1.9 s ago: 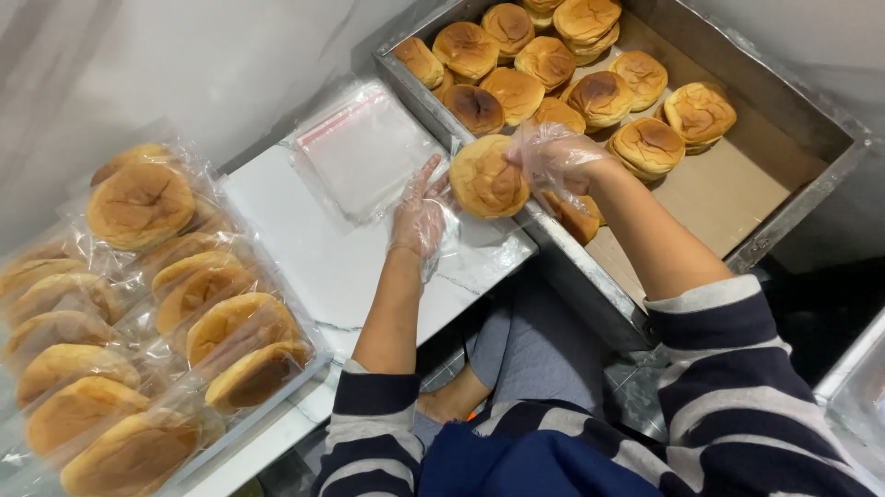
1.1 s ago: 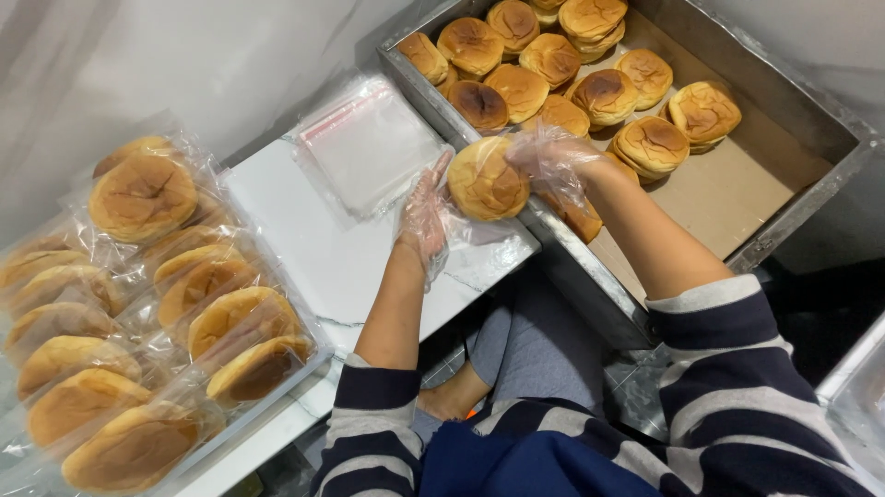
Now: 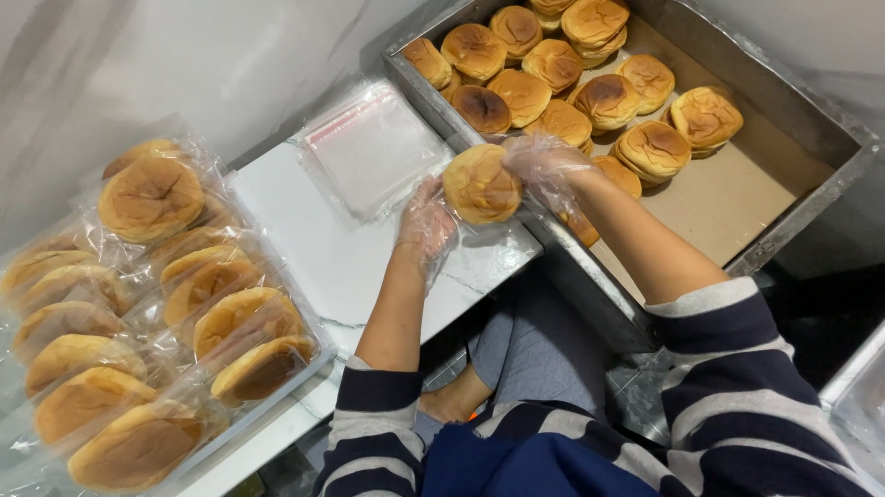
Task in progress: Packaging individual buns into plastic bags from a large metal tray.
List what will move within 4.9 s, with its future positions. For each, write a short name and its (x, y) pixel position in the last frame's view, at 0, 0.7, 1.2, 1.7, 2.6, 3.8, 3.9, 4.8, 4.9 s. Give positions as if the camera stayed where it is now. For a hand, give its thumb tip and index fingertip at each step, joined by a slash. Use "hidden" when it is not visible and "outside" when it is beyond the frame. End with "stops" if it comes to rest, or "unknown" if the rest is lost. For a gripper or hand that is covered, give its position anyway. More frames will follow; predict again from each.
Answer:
golden bun with pale rim: (481, 184) (479, 191) (476, 190) (467, 181) (471, 179) (460, 205) (458, 203) stops
clear plastic bag: (484, 189) (481, 194) (481, 193) (487, 171) (475, 157) (452, 188) (452, 188) (446, 197) (446, 196)
left hand: (431, 177)/(448, 172) (411, 168)/(444, 158) (422, 170)/(454, 164) (442, 173)/(448, 171) (410, 167)/(424, 157) (399, 189)/(394, 191) (396, 185)/(390, 188) (389, 200)/(382, 193) (382, 192)/(378, 192)
right hand: (497, 158)/(493, 147) (488, 147)/(482, 142) (487, 137)/(479, 138) (523, 110)/(505, 119) (518, 130)/(519, 128) (509, 159)/(520, 149) (509, 157)/(517, 145) (506, 164)/(498, 163) (504, 166)/(499, 164)

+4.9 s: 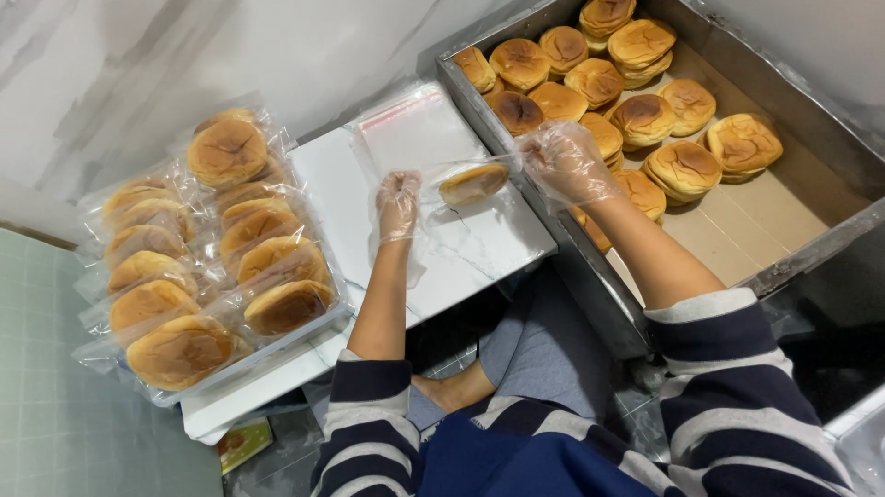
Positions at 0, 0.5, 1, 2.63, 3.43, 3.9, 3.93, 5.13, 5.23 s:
golden bun with pale rim: (473, 184) (476, 179) (465, 184) (171, 158) (132, 199) stops
clear plastic bag: (467, 181) (473, 177) (464, 183) (170, 155) (133, 201) stops
bagged round brown bun: (227, 150) (227, 150) (227, 150) hidden (228, 141) (213, 163) (213, 162) (231, 149) (231, 149)
left hand: (414, 176)/(411, 176) (430, 183)/(431, 179) (417, 175)/(423, 180) (99, 352)/(39, 355) (97, 345)/(23, 356) (98, 353)/(32, 364) (97, 355)/(31, 364) (360, 157)/(356, 161) (367, 156)/(362, 157)
right hand: (523, 159)/(519, 157) (528, 158)/(524, 157) (519, 155)/(512, 149) (242, 124)/(229, 125) (141, 154)/(146, 155) (141, 125)/(148, 128) (149, 115)/(157, 115) (488, 154)/(491, 139) (485, 155)/(488, 134)

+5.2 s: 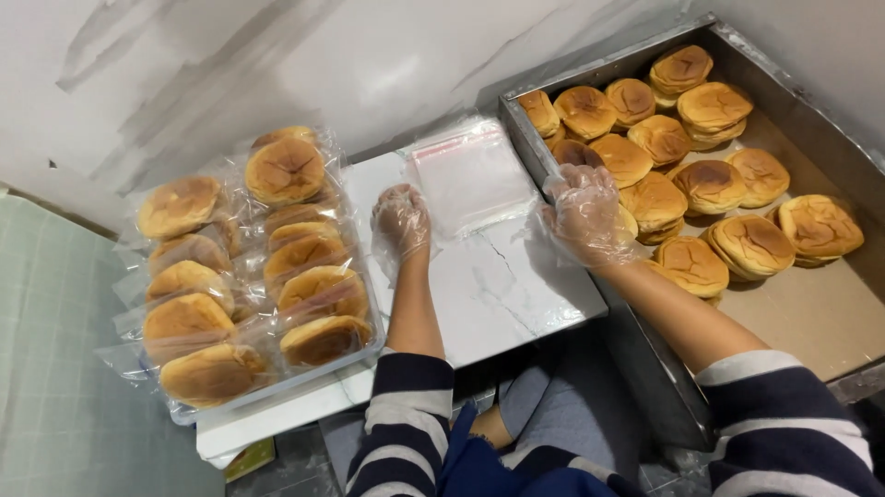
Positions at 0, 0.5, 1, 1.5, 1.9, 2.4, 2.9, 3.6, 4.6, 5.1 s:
clear plastic bag: (470, 177) (470, 177) (470, 177) (470, 177) (473, 171) (582, 201) (590, 196) (579, 214) (587, 213) (577, 217)
left hand: (415, 193)/(410, 193) (452, 198)/(408, 187) (449, 199)/(408, 190) (444, 201)/(422, 188) (457, 182)/(457, 181) (551, 188)/(550, 180) (551, 195)/(562, 182) (544, 195)/(559, 185) (550, 199)/(567, 186) (531, 191)/(553, 168)
right hand: (544, 215)/(550, 194) (542, 216)/(548, 195) (540, 217)/(543, 197) (538, 217)/(542, 198) (560, 193)/(563, 175) (642, 194)/(647, 189) (649, 181)/(661, 182) (634, 196)/(639, 195) (654, 194)/(635, 194) (652, 185)/(620, 197)

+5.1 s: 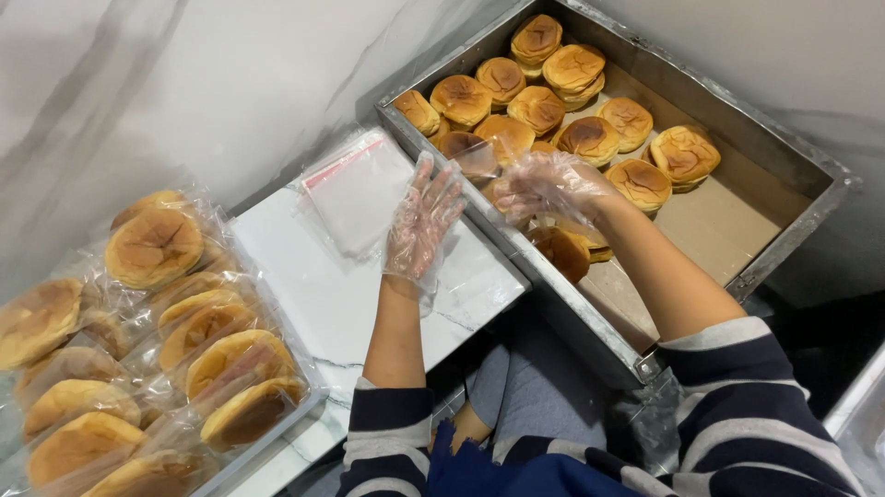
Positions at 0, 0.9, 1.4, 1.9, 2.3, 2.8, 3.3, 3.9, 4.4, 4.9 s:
clear plastic bag: (473, 200) (472, 236) (476, 238) (466, 245) (444, 234) (432, 228) stops
orange-brown bun: (559, 253) (559, 253) (559, 253) (559, 253) (559, 253) (559, 253) (574, 254) (613, 206) (632, 199) (641, 213)
left hand: (413, 192)/(430, 162) (415, 191)/(449, 168) (428, 195)/(446, 173) (422, 197)/(445, 187) (403, 194)/(424, 190) (386, 200)/(400, 196) (388, 201)/(402, 196) (391, 200)/(403, 197) stops
right hand: (519, 157)/(499, 174) (493, 196)/(458, 199) (492, 196)/(452, 190) (503, 259)/(457, 188) (503, 244)/(466, 185) (565, 221)/(556, 217) (558, 245)/(551, 231) (600, 198)/(597, 177) (613, 196)/(619, 186) (619, 188)/(625, 191)

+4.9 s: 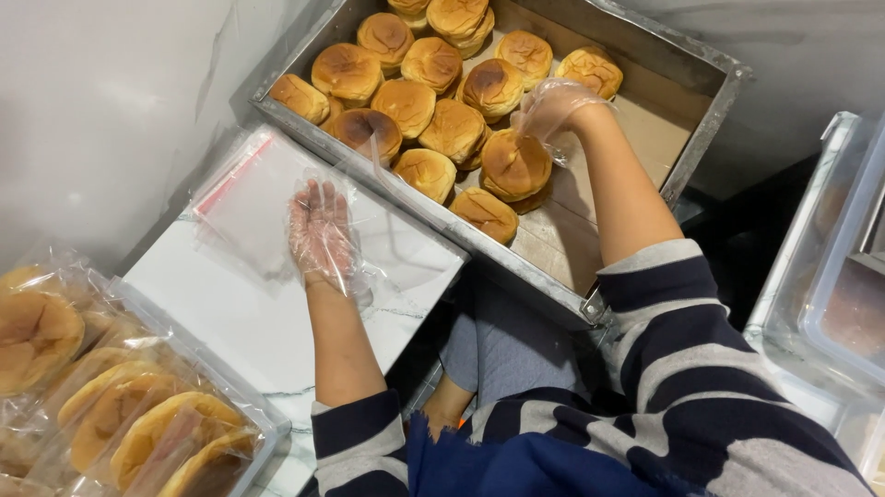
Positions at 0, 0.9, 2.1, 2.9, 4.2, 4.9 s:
clear plastic bag: (350, 221) (334, 227) stops
pale yellow bun: (423, 174) (423, 174) (467, 97) (482, 189) (479, 214) (479, 214)
golden creased bun: hidden hidden (424, 178) (424, 178) (440, 137) (484, 137)
left hand: (292, 203)/(303, 200) (275, 215)/(283, 206) (277, 208)/(285, 204) stops
right hand: (520, 134)/(528, 134) (433, 166)/(438, 166) (486, 110)/(493, 73) (485, 173)/(469, 149) (440, 136)/(439, 110) (485, 83)/(487, 93)

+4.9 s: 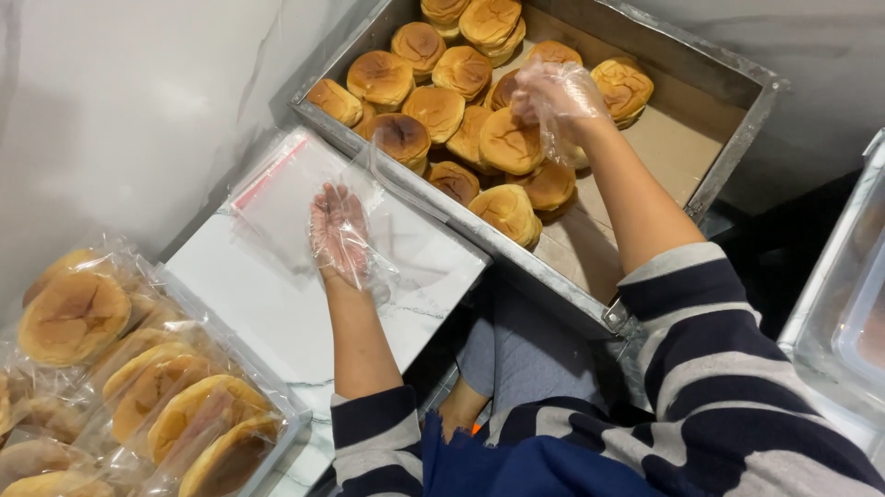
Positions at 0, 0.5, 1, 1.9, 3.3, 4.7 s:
clear plastic bag: (362, 224) (364, 226) (363, 225) (370, 220) (387, 209) (403, 211)
golden creased bun: (513, 141) (514, 142) (493, 131) (502, 145) (457, 153) (407, 197)
left hand: (314, 206)/(321, 200) (316, 209)/(323, 201) (313, 209)/(319, 202) (321, 206)/(327, 199) (333, 205)/(344, 194) (361, 198)/(382, 183)
right hand: (516, 88)/(518, 97) (528, 123)/(547, 125) (492, 135)/(497, 116) (565, 68)/(539, 65) (481, 129)/(477, 122) (436, 193)/(427, 157)

